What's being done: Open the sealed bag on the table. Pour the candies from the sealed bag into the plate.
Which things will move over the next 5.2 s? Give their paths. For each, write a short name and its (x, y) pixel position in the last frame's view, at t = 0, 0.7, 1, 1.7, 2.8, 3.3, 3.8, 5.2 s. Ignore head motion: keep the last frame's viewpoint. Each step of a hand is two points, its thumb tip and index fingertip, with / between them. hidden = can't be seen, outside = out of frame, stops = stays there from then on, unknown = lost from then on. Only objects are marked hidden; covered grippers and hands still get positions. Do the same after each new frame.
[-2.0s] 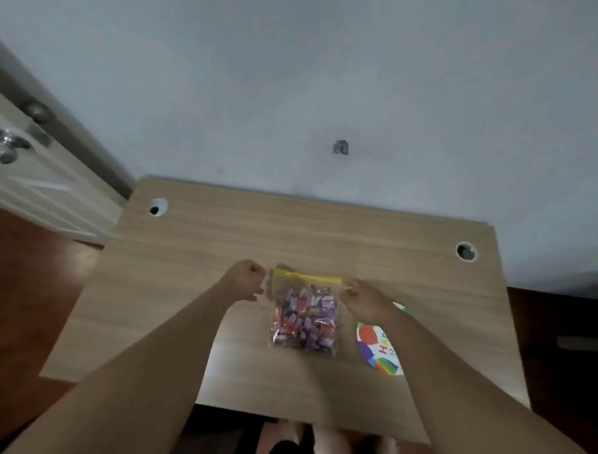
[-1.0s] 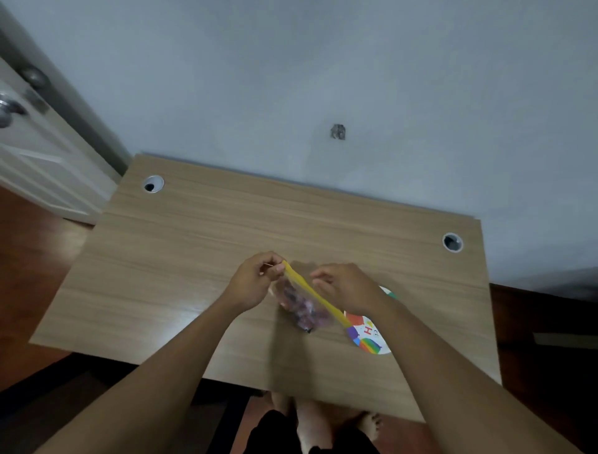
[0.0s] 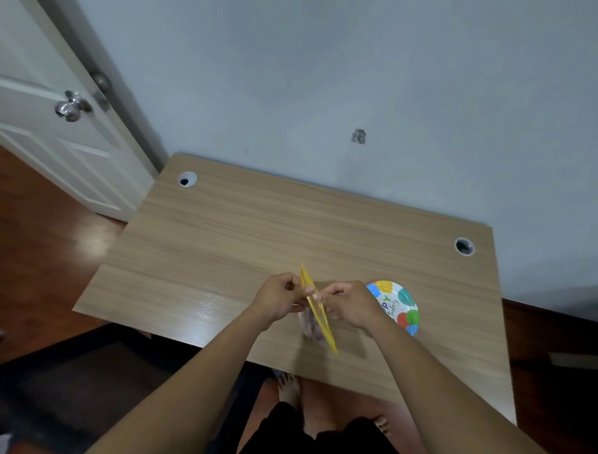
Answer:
clear zip bag of candies with yellow seal: (316, 312) (314, 310) (310, 306) (310, 305) (395, 294) (405, 331) (396, 348) (396, 356)
left hand: (311, 290)/(300, 290) (300, 289)/(304, 297) (293, 283)/(290, 290) (274, 292)/(269, 290) (372, 288)/(384, 285) (398, 308)/(375, 307) (392, 332)/(373, 339) (387, 336)/(383, 343)
right hand: (314, 298)/(319, 300) (319, 290)/(319, 297) (328, 285)/(330, 289) (340, 292)/(338, 292) (453, 267)/(416, 282) (422, 316)/(413, 316) (408, 341)/(408, 349) (407, 346)/(407, 352)

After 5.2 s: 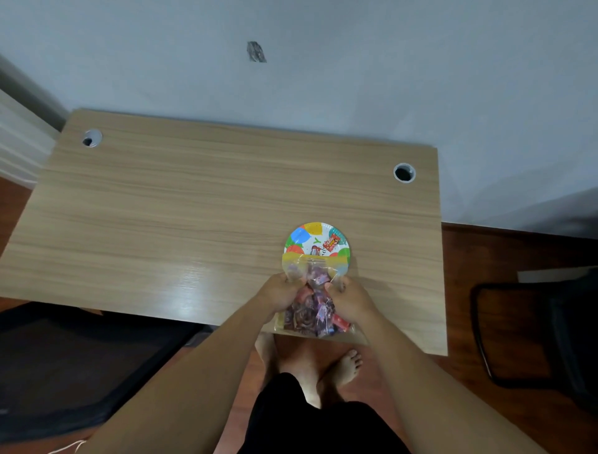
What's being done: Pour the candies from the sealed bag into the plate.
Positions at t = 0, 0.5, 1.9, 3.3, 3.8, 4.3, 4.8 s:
clear zip bag of candies with yellow seal: (316, 296) (316, 294) (318, 296) (322, 296) (321, 293) (324, 295) (326, 289)
left hand: (307, 277)/(307, 285) (305, 279)/(307, 289) (308, 284)/(306, 284) (311, 292)/(309, 290) (311, 283)/(309, 278) (313, 287)/(315, 281) (320, 284)/(319, 277)
right hand: (327, 284)/(329, 290) (328, 283)/(332, 292) (333, 285)/(340, 296) (338, 283)/(347, 295) (338, 280)/(341, 281) (340, 281)/(340, 281) (345, 277)/(345, 270)

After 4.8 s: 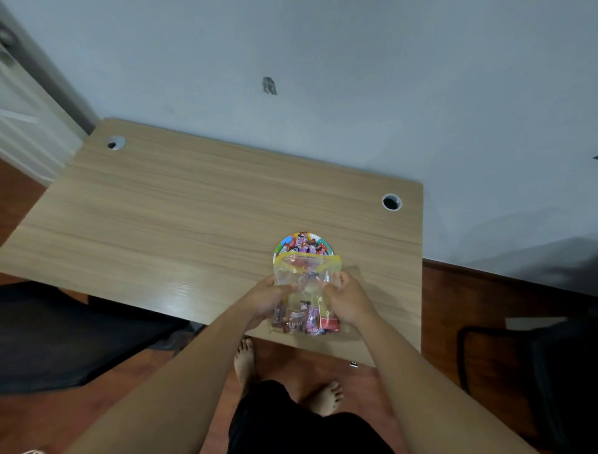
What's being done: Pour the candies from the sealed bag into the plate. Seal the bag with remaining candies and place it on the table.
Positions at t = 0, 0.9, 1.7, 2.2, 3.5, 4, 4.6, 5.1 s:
clear zip bag of candies with yellow seal: (306, 294) (305, 289) (303, 281) (299, 250) (186, 154) (182, 146) (176, 138) (187, 154)
left hand: (301, 286)/(302, 281) (295, 282)/(296, 280) (292, 278)/(293, 276) (266, 215)/(275, 227) (155, 90)/(151, 102) (126, 63)/(133, 82) (104, 59)/(108, 76) (123, 97)/(122, 107)
right hand: (325, 284)/(327, 280) (328, 281)/(325, 279) (323, 276)/(320, 283) (323, 235)/(321, 258) (147, 99)/(167, 114) (132, 88)/(154, 106) (159, 106)/(178, 124) (182, 132)/(207, 149)

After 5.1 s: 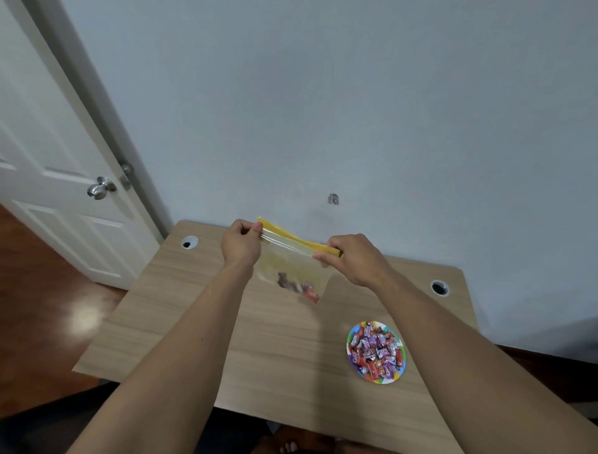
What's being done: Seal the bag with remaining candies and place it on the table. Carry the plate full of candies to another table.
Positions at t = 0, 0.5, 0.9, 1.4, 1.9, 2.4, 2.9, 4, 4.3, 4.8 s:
clear zip bag of candies with yellow seal: (295, 262) (288, 305) (279, 335) (285, 323) (285, 323) (285, 323) (285, 323) (285, 323) (285, 323) hidden
colorful birthday paper plate: (377, 352) (377, 352) (377, 352) (377, 352) (377, 352) (378, 351) (399, 328) outside outside outside
left hand: (256, 224)/(259, 232) (253, 282)/(254, 288) (246, 309)/(247, 315) (284, 297)/(288, 297) (341, 343)/(345, 339) (349, 345)/(353, 344) (367, 315)/(369, 315) outside outside outside
right hand: (315, 252)/(330, 263) (306, 302)/(333, 305) (303, 324)/(313, 324) (359, 321)/(359, 318) (410, 355)/(410, 365) (407, 358)/(404, 358) (429, 341)/(429, 344) outside outside unknown

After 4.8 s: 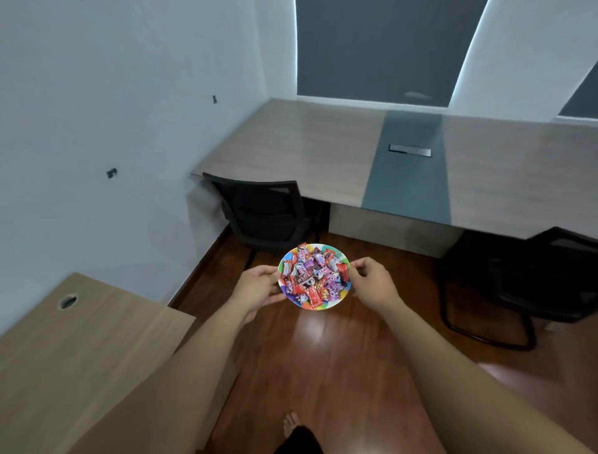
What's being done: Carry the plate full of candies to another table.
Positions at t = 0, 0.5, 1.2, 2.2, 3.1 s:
colorful birthday paper plate: (315, 276) (385, 231) (408, 174) (434, 129) (419, 124)
left hand: (279, 272)/(283, 272) (351, 227)/(354, 228) (380, 174)/(382, 176) (410, 135)/(410, 137) (400, 133)/(400, 133)
right hand: (348, 266)/(349, 271) (412, 235)/(413, 239) (432, 185)/(432, 191) (449, 142)/(448, 146) (432, 136)/(432, 139)

